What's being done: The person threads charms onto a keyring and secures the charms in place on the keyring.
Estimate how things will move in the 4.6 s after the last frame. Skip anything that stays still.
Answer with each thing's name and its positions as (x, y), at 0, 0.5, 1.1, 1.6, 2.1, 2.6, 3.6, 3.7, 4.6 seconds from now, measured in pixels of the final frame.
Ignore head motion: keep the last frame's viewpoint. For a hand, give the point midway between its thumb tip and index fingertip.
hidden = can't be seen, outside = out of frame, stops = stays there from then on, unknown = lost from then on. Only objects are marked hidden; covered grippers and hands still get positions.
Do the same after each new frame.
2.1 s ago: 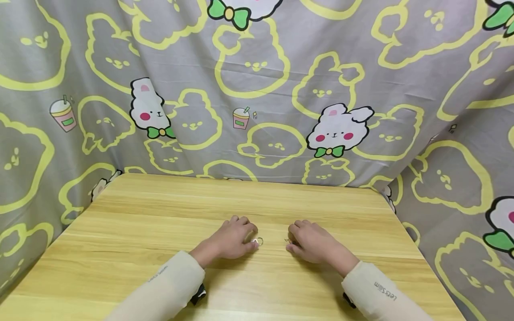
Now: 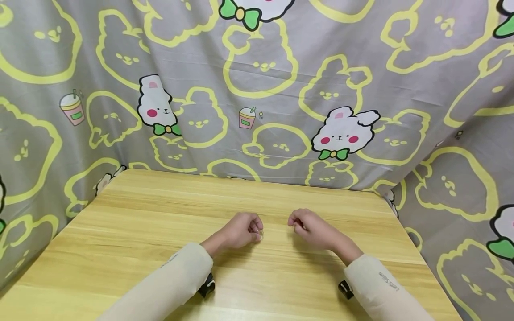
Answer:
metal keyring with key: (260, 235) (260, 234) (263, 222) (264, 215) (266, 212) (266, 214) (274, 207) stops
small orange and blue charm: (294, 226) (295, 221) (292, 215) (283, 210) stops
left hand: (261, 236) (261, 233) (270, 216) (272, 206) (273, 202) (273, 205) (274, 207) (275, 207) (276, 212)
right hand: (292, 226) (293, 219) (289, 208) (282, 202) stops

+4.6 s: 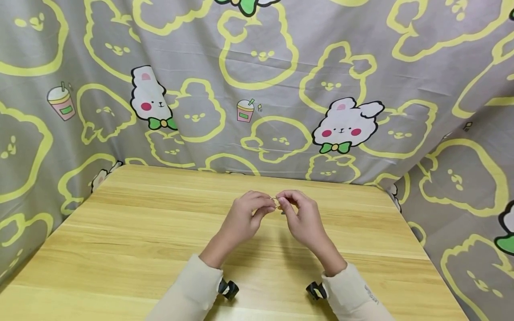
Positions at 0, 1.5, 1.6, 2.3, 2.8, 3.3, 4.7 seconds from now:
left hand: (276, 210) (270, 198) (270, 197) (270, 195) (272, 197) (271, 194) (269, 198)

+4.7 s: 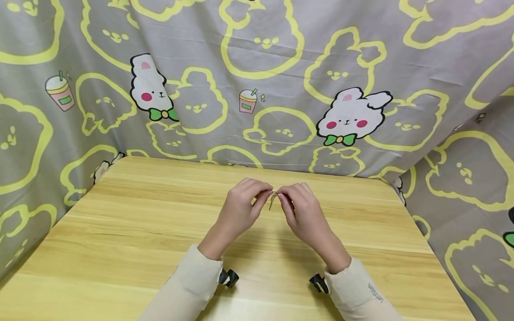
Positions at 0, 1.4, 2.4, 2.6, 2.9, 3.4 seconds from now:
metal keyring with key: (272, 199) (273, 197) (271, 197) (272, 197) (272, 201) (273, 222)
small orange and blue charm: hidden hidden hidden hidden (281, 206) (283, 227)
left hand: (272, 192) (273, 190) (272, 188) (273, 188) (273, 193) (272, 214)
right hand: (279, 195) (280, 194) (279, 195) (279, 195) (278, 200) (278, 223)

